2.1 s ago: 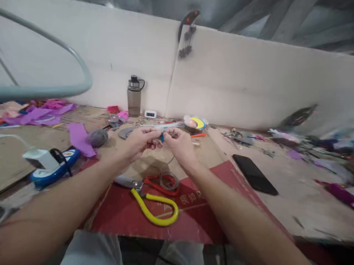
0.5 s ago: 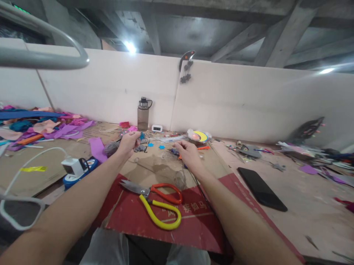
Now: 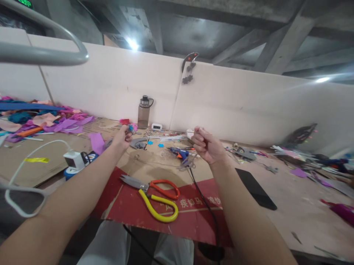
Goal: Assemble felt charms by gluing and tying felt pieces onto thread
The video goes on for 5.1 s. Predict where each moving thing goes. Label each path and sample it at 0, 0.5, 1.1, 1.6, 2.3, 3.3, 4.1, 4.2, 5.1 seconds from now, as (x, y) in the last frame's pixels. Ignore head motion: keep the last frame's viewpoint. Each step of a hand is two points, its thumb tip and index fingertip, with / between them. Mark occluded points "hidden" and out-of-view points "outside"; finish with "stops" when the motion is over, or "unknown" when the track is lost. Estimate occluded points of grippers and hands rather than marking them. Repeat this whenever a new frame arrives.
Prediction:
small blue and grey felt charm: (131, 129) (150, 139) (162, 140) (159, 147) (152, 141) stops
length of grey thread: (188, 160) (167, 166) (176, 171) (175, 171) (166, 169) (179, 173) (171, 170) stops
blue hot glue gun: (180, 153) (180, 153) (180, 153) (180, 153) (180, 153) (176, 136) (167, 140) stops
left hand: (131, 126)/(126, 129) (151, 137)/(148, 139) (161, 138)/(160, 139) (160, 146)/(157, 147) (152, 138)/(150, 140) stops
right hand: (199, 130)/(196, 131) (174, 146)/(172, 143) (168, 143)/(168, 142) (165, 148)/(167, 151) (158, 156)/(157, 162) (175, 146)/(174, 138) (167, 150)/(166, 144) stops

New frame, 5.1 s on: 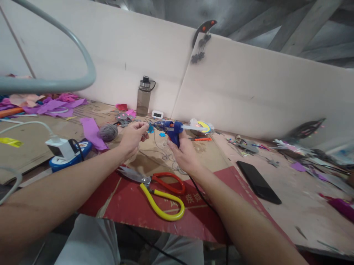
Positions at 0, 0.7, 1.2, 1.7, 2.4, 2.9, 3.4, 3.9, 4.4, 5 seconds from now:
small blue and grey felt charm: (150, 129) (149, 127) (153, 128) (161, 134) (164, 138) (166, 139) (164, 140) (167, 140) (162, 139) (164, 143)
blue hot glue gun: (173, 130) (177, 128) (187, 134) (196, 149) stops
left hand: (151, 125)/(148, 128) (150, 124)/(146, 127) (152, 126)/(149, 129) (160, 132)/(157, 134) (165, 136)/(161, 138) (168, 137)/(166, 137) (164, 139)/(163, 140) (170, 141)/(168, 142) (163, 138)/(161, 140) (166, 142)/(163, 143)
right hand: (169, 140)/(168, 130) (171, 138)/(171, 131) (186, 139)/(186, 142) (164, 138)/(168, 130) (168, 136)/(166, 138) (169, 136)/(169, 139) (166, 139)/(165, 141) (171, 139)/(171, 142) (167, 140)/(168, 136) (170, 137)/(170, 144)

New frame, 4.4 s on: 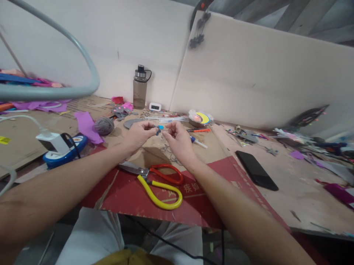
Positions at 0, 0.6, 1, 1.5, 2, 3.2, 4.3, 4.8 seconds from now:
small blue and grey felt charm: (158, 131) (160, 134) (159, 133) (162, 134) (164, 133) (163, 141) (161, 133) (160, 130)
left hand: (160, 129)/(158, 132) (162, 133)/(160, 135) (161, 130)/(157, 132) (164, 132)/(162, 135) (165, 134)/(165, 135) (165, 137)/(160, 140) (163, 132)/(161, 132) (162, 130)/(160, 131)
right hand: (164, 132)/(165, 128) (167, 129)/(167, 136) (164, 131)/(165, 128) (166, 130)/(166, 132) (167, 129)/(168, 134) (163, 135)/(163, 135) (165, 131)/(165, 135) (166, 131)/(166, 132)

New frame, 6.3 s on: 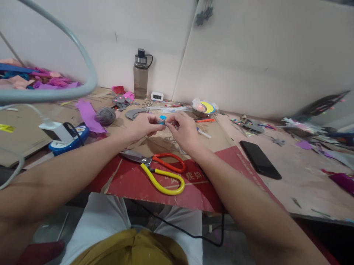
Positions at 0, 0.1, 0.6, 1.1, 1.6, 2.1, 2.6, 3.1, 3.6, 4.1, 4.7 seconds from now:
left hand: (167, 126)/(161, 128) (165, 126)/(161, 127) (159, 125)/(157, 127) (164, 129)/(163, 129) (165, 126)/(165, 124) (167, 126)/(163, 125) (169, 125)/(164, 122) (170, 124)/(166, 121) (167, 121)/(163, 121) (170, 124)/(167, 124) (165, 120)/(163, 121)

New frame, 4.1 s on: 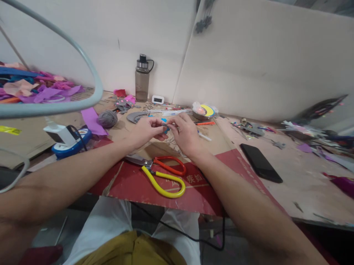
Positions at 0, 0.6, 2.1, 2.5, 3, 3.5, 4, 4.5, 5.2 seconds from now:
small blue and grey felt charm: (165, 130) (163, 126) (154, 113) (152, 114) stops
blue hot glue gun: (197, 132) (197, 132) (187, 126) (191, 106) (179, 109) (175, 112) (175, 112) (175, 112) (179, 110)
left hand: (170, 128)/(167, 128) (166, 124)/(164, 126) (159, 115)/(156, 117) (156, 116)/(155, 118) (151, 114)/(149, 115) stops
right hand: (170, 124)/(167, 126) (168, 125)/(166, 126) (186, 132)/(187, 131) (182, 116)/(184, 114) (175, 121)/(172, 116) (174, 123)/(171, 113) (174, 124)/(172, 115) stops

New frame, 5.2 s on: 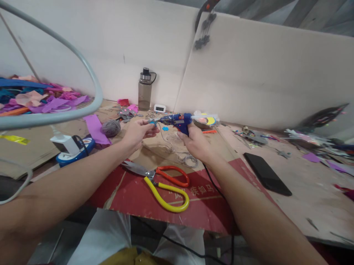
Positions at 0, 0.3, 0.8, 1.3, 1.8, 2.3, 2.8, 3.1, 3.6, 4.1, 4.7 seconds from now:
small blue and grey felt charm: (153, 123) (154, 125) (158, 125) (163, 130) (165, 133) (169, 137) (168, 139) (168, 139) stops
blue hot glue gun: (182, 121) (186, 121) (192, 134) (200, 140) stops
left hand: (156, 124)/(152, 124) (156, 125)/(152, 125) (161, 127)/(156, 129) (165, 130)/(159, 131) (169, 134)/(167, 133) (172, 138)/(170, 138) (169, 141)/(171, 140) (168, 140)/(169, 140) (167, 138)/(166, 139) (169, 134)/(167, 135) (170, 136)/(169, 137)
right hand: (178, 131)/(177, 126) (181, 129)/(182, 128) (192, 135)/(198, 139) (164, 136)/(167, 131) (172, 129)/(172, 132) (170, 129)/(171, 134) (167, 131)/(170, 136) (167, 131)/(171, 136) (170, 132)/(173, 135) (170, 134)/(172, 136) (171, 136)/(172, 137)

